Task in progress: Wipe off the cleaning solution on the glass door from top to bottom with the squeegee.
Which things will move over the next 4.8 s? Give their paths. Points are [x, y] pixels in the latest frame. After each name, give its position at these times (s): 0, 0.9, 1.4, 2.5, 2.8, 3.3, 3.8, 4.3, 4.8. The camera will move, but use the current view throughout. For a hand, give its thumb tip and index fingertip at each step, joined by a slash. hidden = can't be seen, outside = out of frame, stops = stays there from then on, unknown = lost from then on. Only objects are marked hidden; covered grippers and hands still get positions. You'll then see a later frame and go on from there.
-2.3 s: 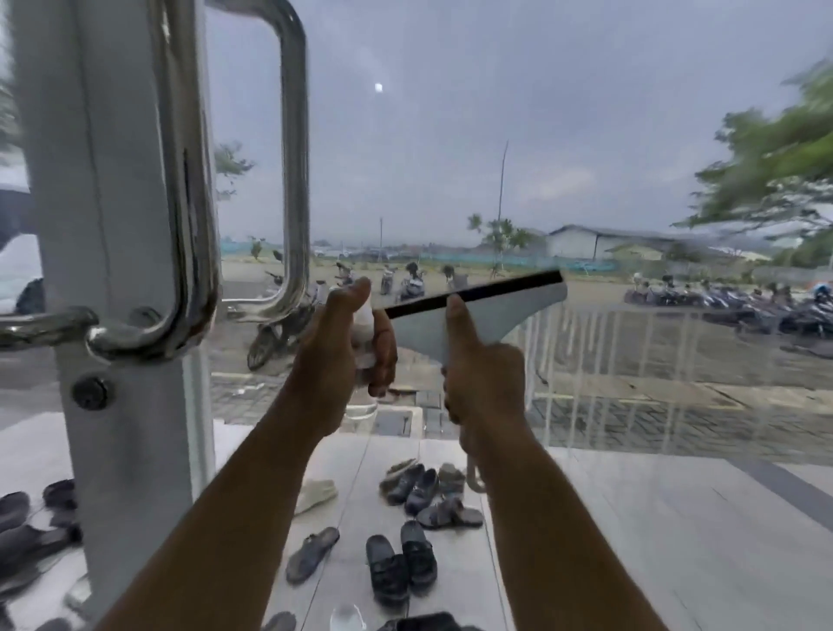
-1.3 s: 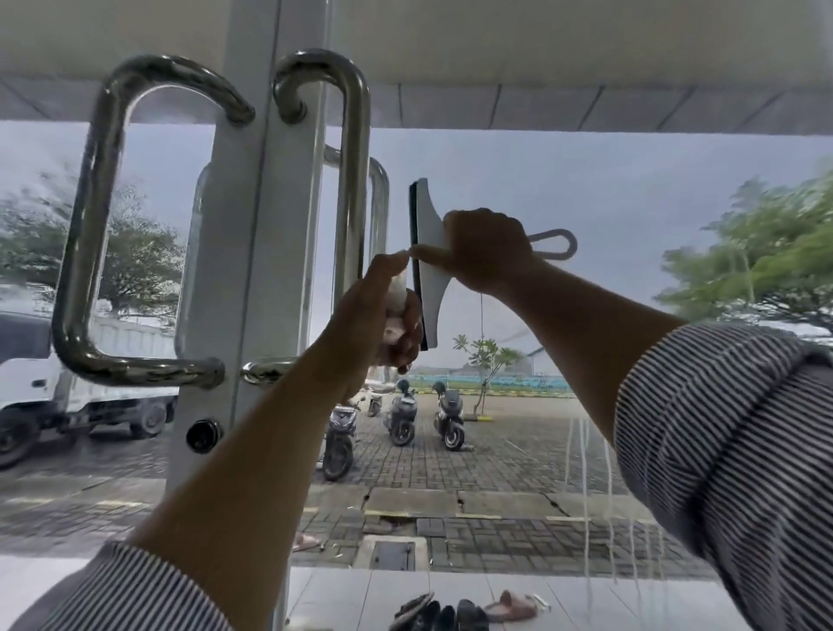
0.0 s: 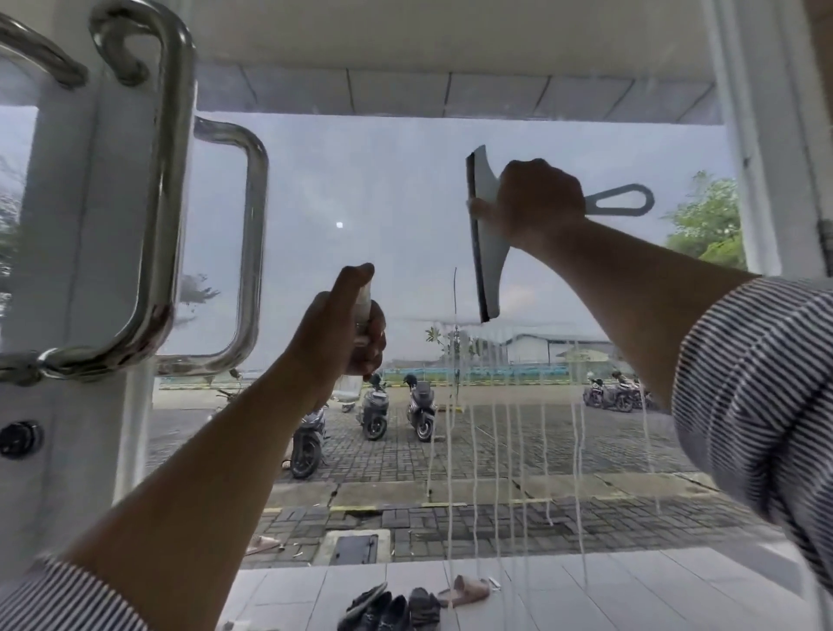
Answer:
gray squeegee with black blade: [497, 228] [613, 250] [638, 299] [656, 282] [618, 313] [644, 319] [561, 332] [408, 336] [455, 316]
small clear spray bottle: [357, 336] [514, 307] [505, 315] [478, 345] [453, 370] [382, 357] [276, 332] [183, 341] [186, 331]
left hand: [370, 269]/[375, 338] [528, 241]/[535, 307] [514, 255]/[524, 318] [494, 270]/[504, 345] [470, 300]/[473, 373] [402, 281]/[406, 360] [302, 259]/[298, 333] [218, 265]/[205, 341] [217, 253]/[205, 328]
right hand: [473, 196]/[512, 193] [608, 214]/[637, 225] [649, 260]/[660, 288] [649, 273]/[654, 288] [613, 312]/[601, 325] [640, 318]/[638, 317] [541, 344]/[544, 332] [411, 331]/[385, 331] [457, 311]/[433, 315]

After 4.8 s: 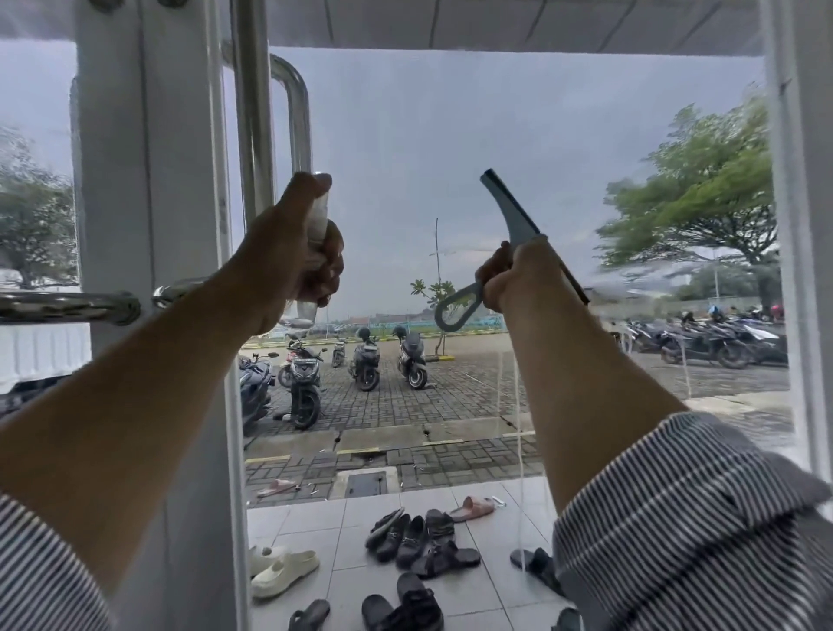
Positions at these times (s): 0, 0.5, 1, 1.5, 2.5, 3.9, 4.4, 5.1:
gray squeegee with black blade: [521, 245] [410, 277] [439, 242] [417, 264] [388, 271] [445, 296] [516, 289] [604, 289]
small clear spray bottle: [310, 258] [308, 259] [309, 259] [302, 264] [306, 260] [334, 259] [451, 307] [553, 313]
left hand: [330, 182]/[330, 254] [331, 180]/[329, 257] [338, 187]/[329, 258] [329, 186]/[323, 259] [329, 187]/[329, 262] [356, 189]/[355, 253] [458, 249]/[471, 303] [561, 252]/[576, 310]
right hand: [519, 241]/[504, 244] [416, 264]/[376, 286] [448, 228]/[419, 236] [427, 248]/[389, 274] [376, 242]/[382, 292] [421, 285]/[466, 284] [493, 276]/[531, 275] [579, 279]/[624, 282]

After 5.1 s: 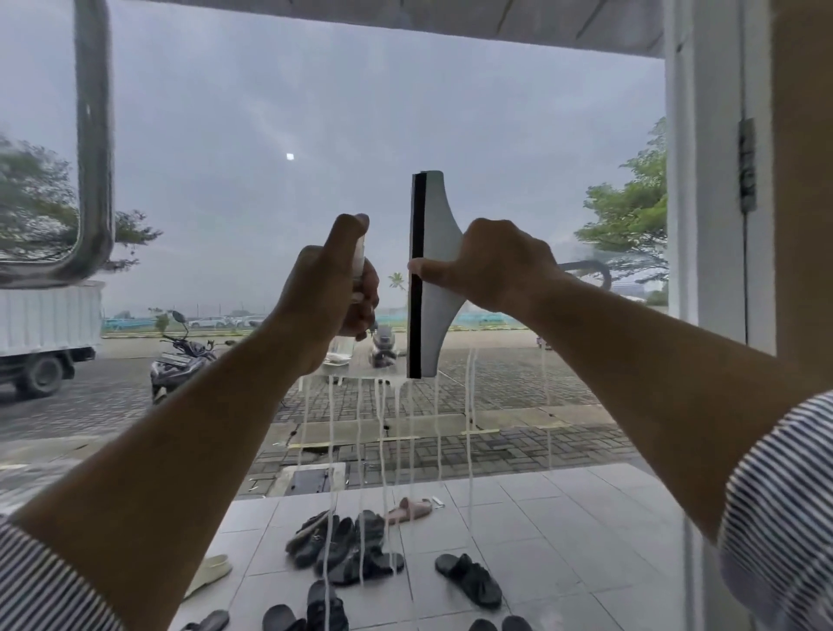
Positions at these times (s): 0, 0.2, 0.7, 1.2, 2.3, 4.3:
gray squeegee with black blade: [442, 273] [487, 276] [533, 299] [586, 333] [602, 258] [188, 381]
small clear spray bottle: [349, 297] [371, 300] [427, 304] [474, 314] [406, 305] outside
left hand: [366, 219]/[375, 295] [387, 224]/[392, 296] [445, 231]/[448, 300] [493, 242]/[496, 312] [429, 232]/[425, 299] outside
right hand: [411, 259]/[468, 266] [456, 260]/[510, 274] [516, 270]/[549, 303] [593, 294]/[598, 346] [608, 242]/[594, 273] [202, 362]/[151, 396]

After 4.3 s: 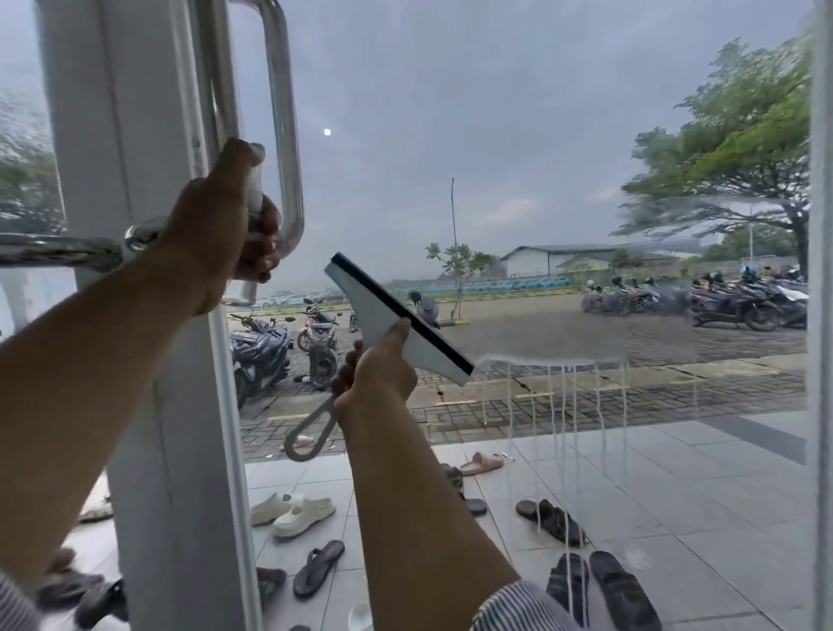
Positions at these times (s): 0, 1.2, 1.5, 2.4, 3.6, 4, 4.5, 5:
gray squeegee with black blade: [388, 332] [418, 297] [386, 281] [511, 328] [585, 299] [449, 303] [348, 334] [508, 321]
small clear spray bottle: [249, 232] [249, 234] [244, 232] [415, 337] [538, 389] [449, 415] [330, 429] [429, 395]
left hand: [263, 146]/[273, 220] [258, 152]/[268, 223] [250, 149]/[265, 221] [421, 271]/[433, 327] [550, 325]/[560, 384] [456, 345]/[468, 416] [332, 356]/[346, 425] [435, 330]/[441, 383]
right hand: [401, 316]/[358, 345] [423, 262]/[412, 318] [372, 250]/[386, 291] [481, 322]/[525, 318] [557, 290]/[602, 292] [419, 296]/[459, 293] [327, 322]/[355, 322] [479, 307]/[521, 316]

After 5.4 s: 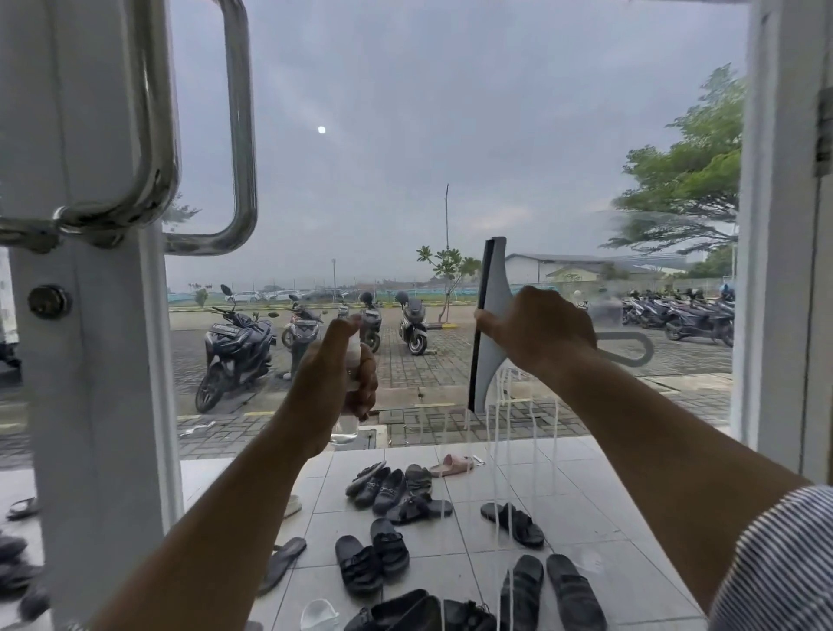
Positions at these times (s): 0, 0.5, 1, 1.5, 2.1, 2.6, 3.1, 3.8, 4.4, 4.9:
gray squeegee with black blade: [500, 328] [496, 326] [538, 332] [557, 318] [578, 355] [604, 279] [572, 381] [592, 299] [621, 413] [580, 231]
small clear spray bottle: [350, 384] [382, 390] [419, 385] [461, 385] [492, 385] [518, 365] [491, 388] [505, 366] [558, 379] [515, 407]
left hand: [359, 314]/[368, 375] [393, 325]/[398, 382] [432, 317]/[439, 379] [474, 325]/[479, 380] [507, 321]/[513, 384] [537, 308]/[536, 365] [507, 332]/[510, 388] [521, 307]/[523, 365] [597, 328]/[581, 379] [545, 354]/[532, 405]
right hand: [475, 307]/[519, 326] [469, 306]/[512, 324] [519, 308]/[550, 327] [548, 289]/[578, 320] [580, 319]/[579, 356] [614, 262]/[598, 301] [583, 369]/[557, 405] [606, 286]/[585, 321] [627, 393]/[605, 425] [598, 210]/[577, 246]

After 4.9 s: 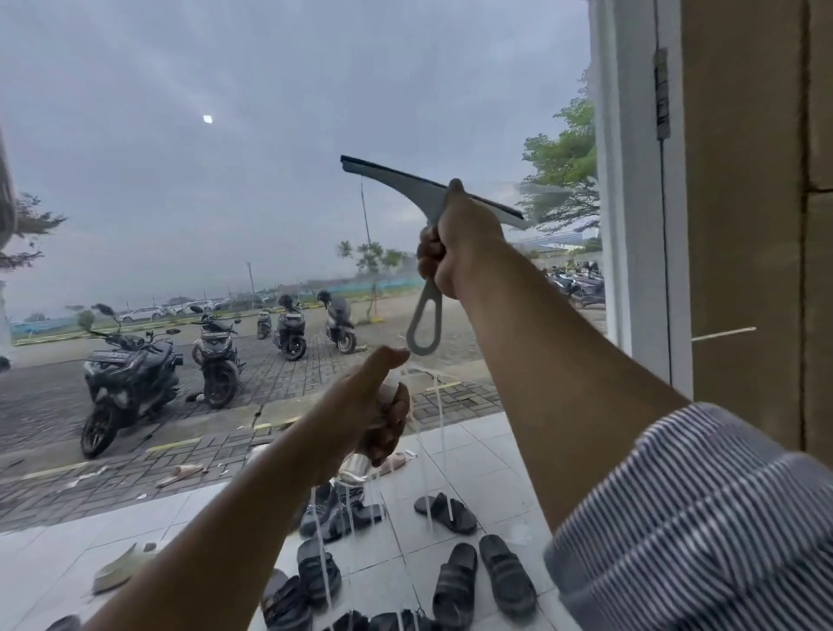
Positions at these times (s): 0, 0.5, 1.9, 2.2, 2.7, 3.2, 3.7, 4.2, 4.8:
gray squeegee with black blade: [435, 206] [401, 294] [461, 327] [491, 371] [517, 319] [514, 378] [367, 438] [381, 425] [288, 503]
small clear spray bottle: [372, 424] [364, 437] [361, 460] [366, 461] [366, 465] [329, 481] [215, 487] [150, 514] [91, 588]
left hand: [407, 353]/[391, 419] [396, 370]/[378, 434] [399, 385]/[378, 456] [405, 388]/[383, 462] [402, 387]/[386, 465] [366, 407]/[346, 480] [261, 395]/[232, 484] [197, 412]/[166, 509] [141, 469]/[109, 583]
right hand: [453, 181]/[432, 224] [398, 260]/[414, 307] [442, 297]/[482, 331] [493, 335]/[496, 387] [526, 301]/[506, 337] [514, 360]/[509, 393] [380, 420]/[353, 471] [401, 404]/[363, 445] [298, 476]/[270, 535]

